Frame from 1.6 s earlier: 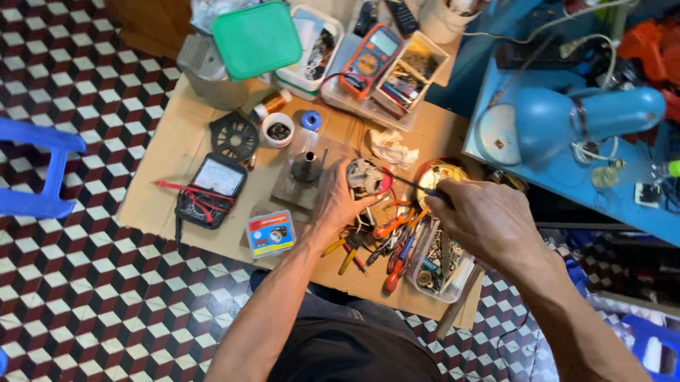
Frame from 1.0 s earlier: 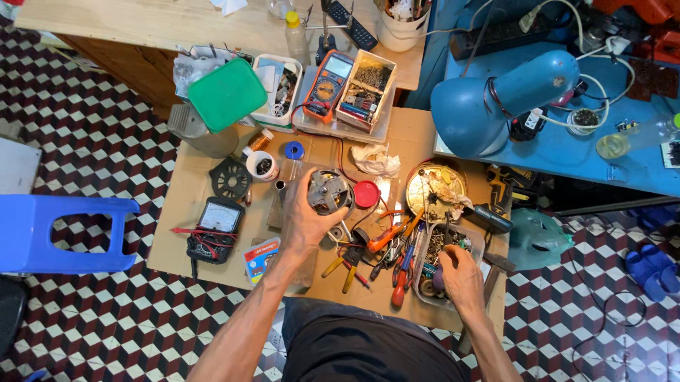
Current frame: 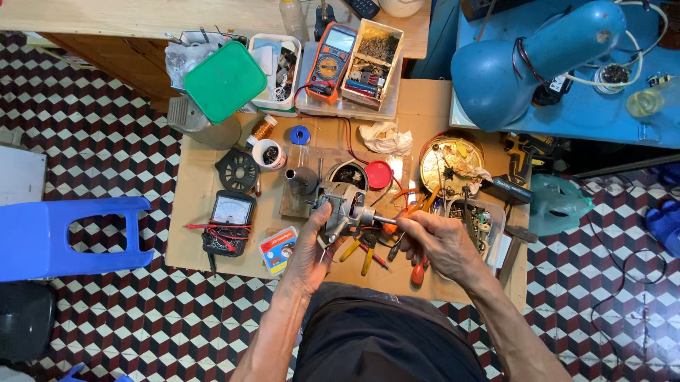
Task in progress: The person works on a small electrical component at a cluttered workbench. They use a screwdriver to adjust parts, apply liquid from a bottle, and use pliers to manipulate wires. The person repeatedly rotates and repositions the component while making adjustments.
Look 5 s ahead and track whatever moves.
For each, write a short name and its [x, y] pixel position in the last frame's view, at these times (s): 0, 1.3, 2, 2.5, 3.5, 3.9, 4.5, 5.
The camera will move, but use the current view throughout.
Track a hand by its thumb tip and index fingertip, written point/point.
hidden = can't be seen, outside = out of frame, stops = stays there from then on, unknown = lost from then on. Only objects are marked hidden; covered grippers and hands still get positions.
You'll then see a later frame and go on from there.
small grey electric motor: [342, 210] [362, 232] [356, 234] [355, 235] [355, 241] [346, 232] [348, 234] [357, 236]
purple-handled screwdriver: hidden [455, 231] [458, 220] [449, 227] [410, 191] [416, 180] [424, 220] [462, 221]
left hand: [324, 210]/[336, 210] [352, 227]/[358, 221] [345, 230]/[348, 220] [329, 223]/[361, 225] [316, 232]/[363, 222] [322, 235]/[343, 215] [348, 235]/[332, 210] [360, 235]/[342, 212]
right hand: [405, 223]/[398, 236] [448, 245]/[448, 239] [451, 233]/[455, 235] [441, 233]/[437, 233] [390, 215]/[398, 207] [394, 191]/[395, 197] [420, 232]/[420, 222] [455, 233]/[453, 233]

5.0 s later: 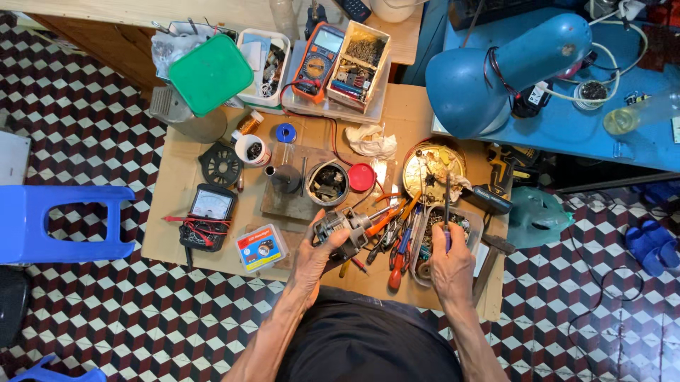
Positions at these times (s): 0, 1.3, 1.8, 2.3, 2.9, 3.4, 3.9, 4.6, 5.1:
small grey electric motor: [340, 235] [327, 216] [327, 211] [333, 223] [378, 254] [329, 225] [303, 217] [350, 236] [354, 235]
purple-handled screwdriver: [446, 225] hidden [428, 270] stops
left hand: [342, 233]/[326, 210] [300, 211]/[325, 207] [300, 197]/[324, 195] [307, 209]/[320, 205] [364, 230]/[379, 230] [308, 205]/[333, 210] [286, 209]/[306, 201] [348, 234]/[345, 212] [365, 253]/[330, 202]
right hand: [438, 236]/[436, 236] [377, 229]/[381, 257] [364, 241]/[371, 242] [369, 253]/[371, 254] [403, 306]/[403, 300] [374, 262]/[358, 280] [371, 238]/[362, 245] [408, 206]/[408, 228] [405, 205]/[409, 230]

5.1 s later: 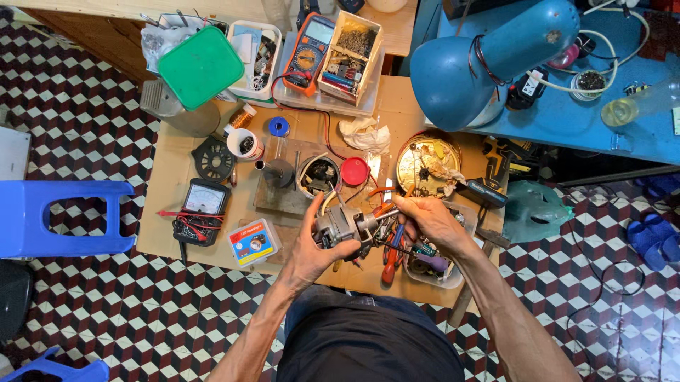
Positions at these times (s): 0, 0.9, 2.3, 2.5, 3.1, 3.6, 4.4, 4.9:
small grey electric motor: [344, 228] [331, 220] [338, 242] [336, 240] [319, 223] [316, 218] [325, 235] [323, 236]
purple-handled screwdriver: [418, 255] [422, 217] [431, 264] stops
left hand: [354, 247]/[320, 195] [347, 242]/[317, 200] [313, 232]/[340, 229] [320, 237]/[339, 230] [293, 213]/[298, 196] [290, 206]/[301, 194] [301, 223]/[298, 207] [296, 218]/[316, 219]
right hand: [398, 197]/[402, 223] [419, 237]/[425, 225] [379, 212]/[371, 212] [379, 208]/[382, 218] [376, 236]/[373, 242] [373, 231]/[371, 230] [391, 251]/[386, 261] [488, 257]/[496, 261]

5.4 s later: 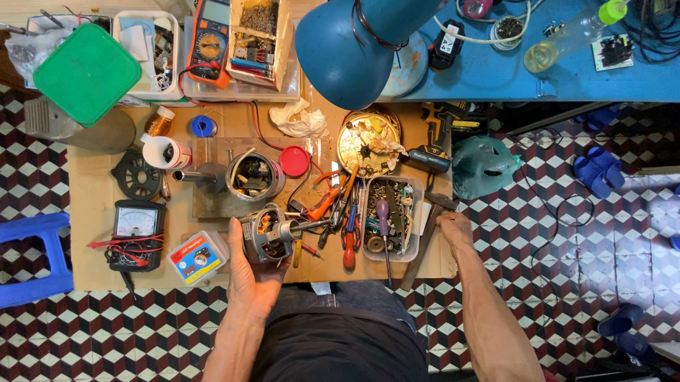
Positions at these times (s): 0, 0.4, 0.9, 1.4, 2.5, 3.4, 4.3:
small grey electric motor: [267, 235] [267, 239] [277, 209] [276, 203] [268, 201] [274, 207] [278, 225]
wooden-handled hammer: [425, 237] [431, 238] [382, 218] [339, 210] [347, 210] [287, 219] [457, 271]
left hand: [231, 225]/[260, 221] [232, 229]/[261, 227] [242, 201]/[267, 197] [240, 196]/[267, 192] [245, 193]/[265, 189] [313, 222]/[228, 165] [258, 216]/[254, 201]
right hand: [430, 212]/[431, 214] [428, 207]/[437, 209] [378, 215]/[382, 195] [344, 207]/[350, 182] [349, 214]/[350, 191] [303, 221]/[296, 183] [459, 239]/[472, 234]

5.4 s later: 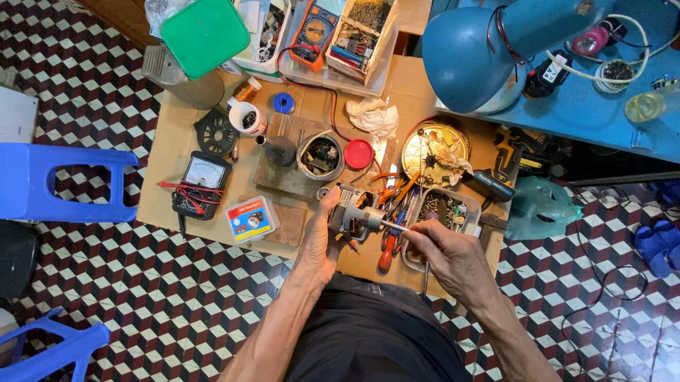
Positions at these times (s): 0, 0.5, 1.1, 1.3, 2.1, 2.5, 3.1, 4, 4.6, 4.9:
small grey electric motor: [355, 212] [355, 208] [352, 208] [353, 207] [353, 207] [354, 205] [388, 201] [379, 166] stops
clear oil bottle with green cap: [653, 104] [653, 104] [653, 104] [653, 104] [653, 104] [653, 104] [653, 104] [651, 132] [403, 276] [401, 272]
left hand: [333, 193]/[347, 199] [333, 194]/[344, 181] [331, 196]/[336, 171] [331, 193]/[337, 169] [331, 189]/[339, 176] [333, 180]/[347, 180] [363, 169]/[377, 171] [354, 146]/[374, 156] [354, 153]/[370, 159] [351, 152]/[368, 161]
right hand: [414, 237]/[409, 237] [412, 240]/[411, 253] [414, 235]/[410, 236] [423, 226]/[411, 236] [414, 231]/[409, 239] [414, 230]/[417, 229] [459, 232]/[460, 243] [642, 98]/[670, 92] [396, 268]/[414, 251] [393, 251]/[402, 246]

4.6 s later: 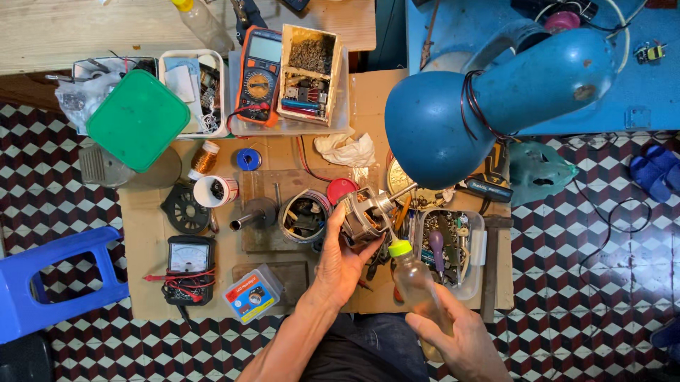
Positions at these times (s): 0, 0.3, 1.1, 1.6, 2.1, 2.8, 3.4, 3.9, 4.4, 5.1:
small grey electric motor: [364, 215] [363, 214] [366, 220] [358, 210] [343, 205] [351, 211] [350, 213] [349, 213] [346, 212] [357, 216]
clear oil bottle with green cap: [420, 295] [416, 294] [419, 292] [418, 283] [398, 271] [409, 279] [410, 279] [407, 281] [406, 280] [463, 305]
left hand: [337, 210]/[355, 202] [334, 211]/[353, 203] [347, 221]/[351, 204] [352, 222]/[335, 192] [336, 211]/[314, 193] [347, 218]/[324, 200] [347, 222]/[322, 203] [344, 221]/[321, 202] [344, 220]/[319, 201] [351, 230]/[321, 186]
right hand: [415, 317]/[426, 283] [408, 306]/[413, 284] [411, 301]/[416, 285] [415, 292]/[416, 263] [404, 277]/[400, 249] [409, 282]/[411, 255] [410, 282]/[411, 254] [407, 284]/[411, 260] [405, 283]/[407, 260] [460, 323]/[456, 286]

